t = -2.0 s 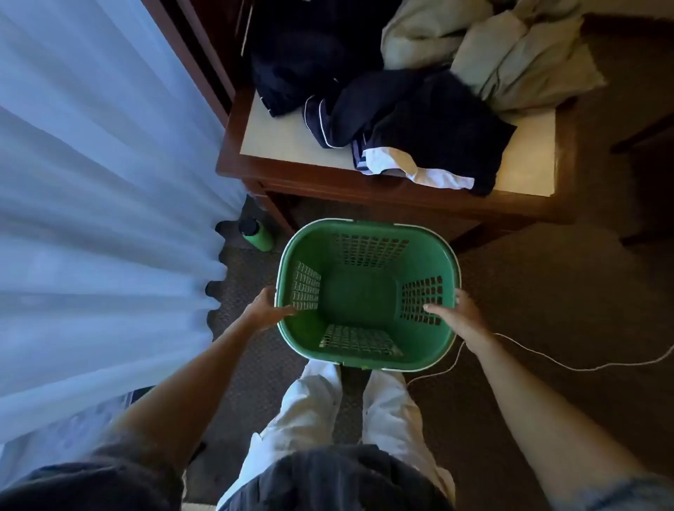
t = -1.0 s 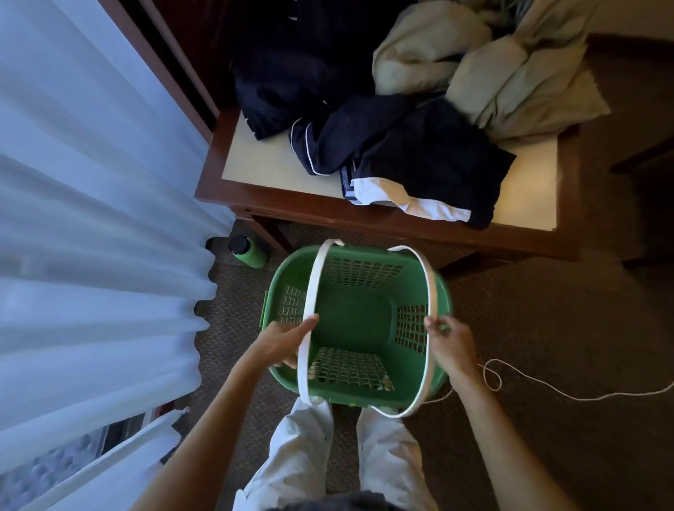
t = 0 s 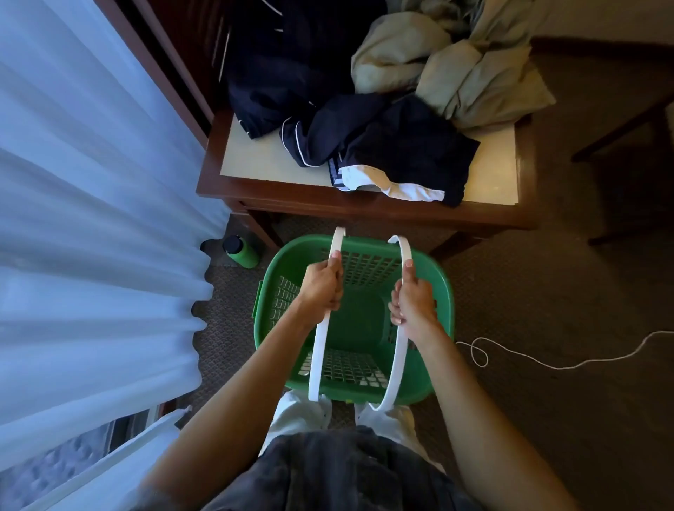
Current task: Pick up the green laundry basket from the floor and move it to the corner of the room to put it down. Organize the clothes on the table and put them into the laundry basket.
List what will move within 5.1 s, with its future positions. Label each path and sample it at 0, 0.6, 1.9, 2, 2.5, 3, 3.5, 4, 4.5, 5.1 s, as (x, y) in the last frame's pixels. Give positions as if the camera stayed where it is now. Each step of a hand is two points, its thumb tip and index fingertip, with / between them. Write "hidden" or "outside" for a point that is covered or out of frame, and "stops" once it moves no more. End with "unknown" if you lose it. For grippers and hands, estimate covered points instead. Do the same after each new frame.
green laundry basket: (355, 318) (431, 375) outside outside outside outside outside outside outside outside
left hand: (335, 251)/(336, 276) (422, 288)/(418, 323) outside outside outside outside outside outside outside outside
right hand: (409, 259)/(401, 289) (527, 326)/(507, 361) outside outside outside outside outside outside outside outside

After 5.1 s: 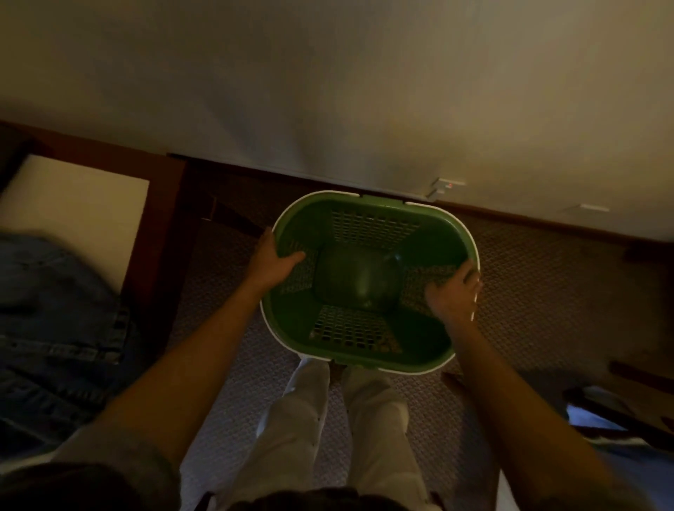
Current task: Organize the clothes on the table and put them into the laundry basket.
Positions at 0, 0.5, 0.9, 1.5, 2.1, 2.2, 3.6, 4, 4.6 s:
green laundry basket: (366, 282) (363, 299) (363, 299) (363, 299) (363, 299) hidden hidden hidden hidden
left hand: (305, 252)/(272, 228) (196, 312)/(174, 276) outside outside outside outside outside unknown
right hand: (428, 286)/(473, 261) (241, 290)/(275, 227) (5, 403)/(25, 304) outside outside outside outside outside outside

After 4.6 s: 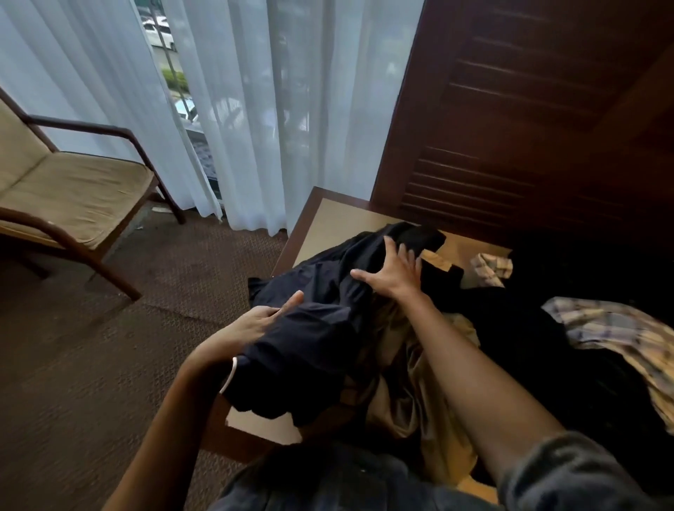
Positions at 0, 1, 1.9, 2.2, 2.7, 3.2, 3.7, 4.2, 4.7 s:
dark navy clothes with white trim: (305, 337) (293, 315) (301, 309) (300, 316) (296, 330) (273, 353) (262, 368) (269, 371) (268, 373)
khaki garment: (416, 390) (416, 390) (416, 390) (416, 390) (410, 364) (416, 382) (398, 416) (417, 407) (392, 393)
left hand: (315, 307)/(294, 320) (310, 309)/(280, 285) (275, 278)/(281, 269) (254, 246)/(257, 238) (326, 316)/(317, 286) (284, 331)/(270, 304) (295, 343)/(276, 316) (299, 352)/(278, 324) (303, 357)/(280, 326)
right hand: (353, 270)/(386, 243) (291, 343)/(292, 346) (296, 257)/(291, 239) (298, 351)/(287, 327) (357, 425)/(354, 381) (514, 319)/(509, 303) (331, 456)/(336, 398) (441, 334)/(445, 325) (345, 366)/(367, 331)

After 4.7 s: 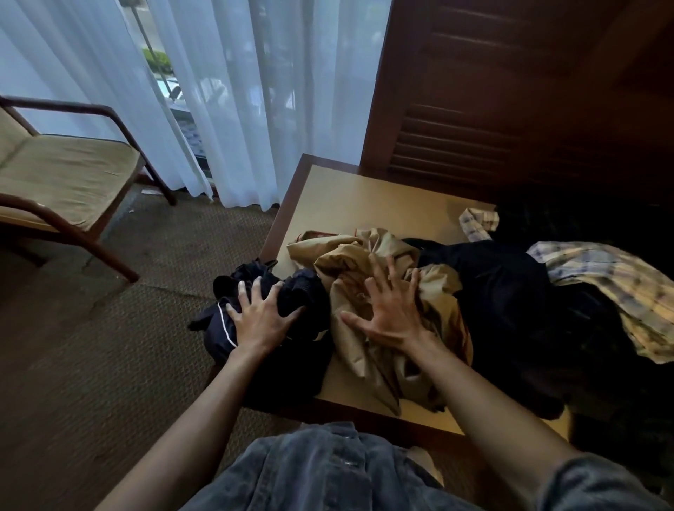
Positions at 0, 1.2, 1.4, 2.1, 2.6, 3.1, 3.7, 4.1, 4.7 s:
dark navy clothes with white trim: (272, 329) (293, 323) (356, 316) outside outside outside outside outside outside
khaki garment: (384, 306) (420, 315) (503, 359) outside outside outside outside outside outside
left hand: (303, 309)/(280, 283) (316, 278)/(299, 280) (401, 280)/(389, 277) outside outside outside outside outside (557, 438)/(566, 414)
right hand: (343, 312)/(363, 282) (412, 265)/(414, 264) (513, 292)/(514, 284) outside outside outside outside outside (619, 485)/(615, 478)

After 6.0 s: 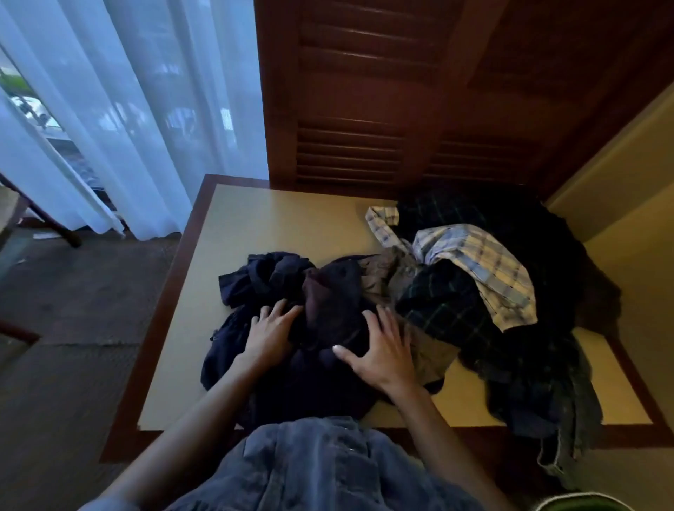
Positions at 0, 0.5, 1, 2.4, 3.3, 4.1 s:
navy blue shirt: (295, 332) (280, 338) (243, 334) (214, 323) (218, 340) (338, 329)
brown garment: (405, 300) (405, 300) (360, 323) (313, 374) (298, 349) (458, 349)
left hand: (293, 340)/(299, 307) (289, 341)/(309, 300) (271, 334)/(269, 313) (306, 340)/(322, 292) (249, 354)/(235, 329) (351, 273)/(342, 255)
right hand: (336, 345)/(364, 309) (292, 379)/(295, 350) (365, 357)/(382, 324) (311, 350)/(306, 341) (284, 392)/(278, 346) (438, 326)/(454, 295)

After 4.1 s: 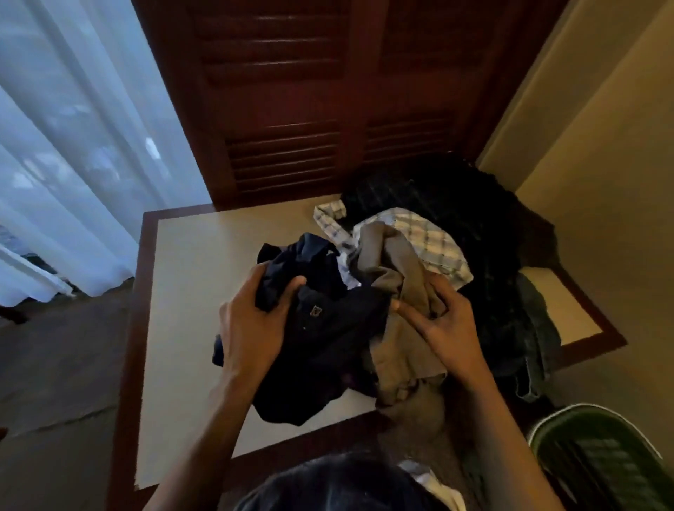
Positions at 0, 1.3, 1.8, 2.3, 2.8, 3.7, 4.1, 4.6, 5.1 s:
navy blue shirt: (305, 332) (630, 465) outside outside outside hidden hidden hidden hidden
brown garment: (402, 321) outside outside hidden hidden hidden hidden hidden hidden
light plaid shirt: (421, 237) (421, 237) (421, 237) (421, 237) (421, 237) (327, 292) (333, 285) (372, 312) (379, 316)
blue jersey with yellow tag: (325, 299) (325, 299) (325, 299) (325, 299) (325, 299) (269, 336) (234, 332) (234, 332) (256, 344)
left hand: (300, 278)/(288, 263) outside outside outside (527, 369)/(531, 346) (237, 349)/(246, 327) (290, 330)/(287, 325) (347, 312)/(352, 313) (274, 355)/(262, 330)
right hand: (393, 304)/(401, 272) outside outside outside (601, 402)/(609, 393) (367, 324)/(379, 299) (279, 365)/(296, 325) (368, 319)/(369, 317) (329, 363)/(334, 341)

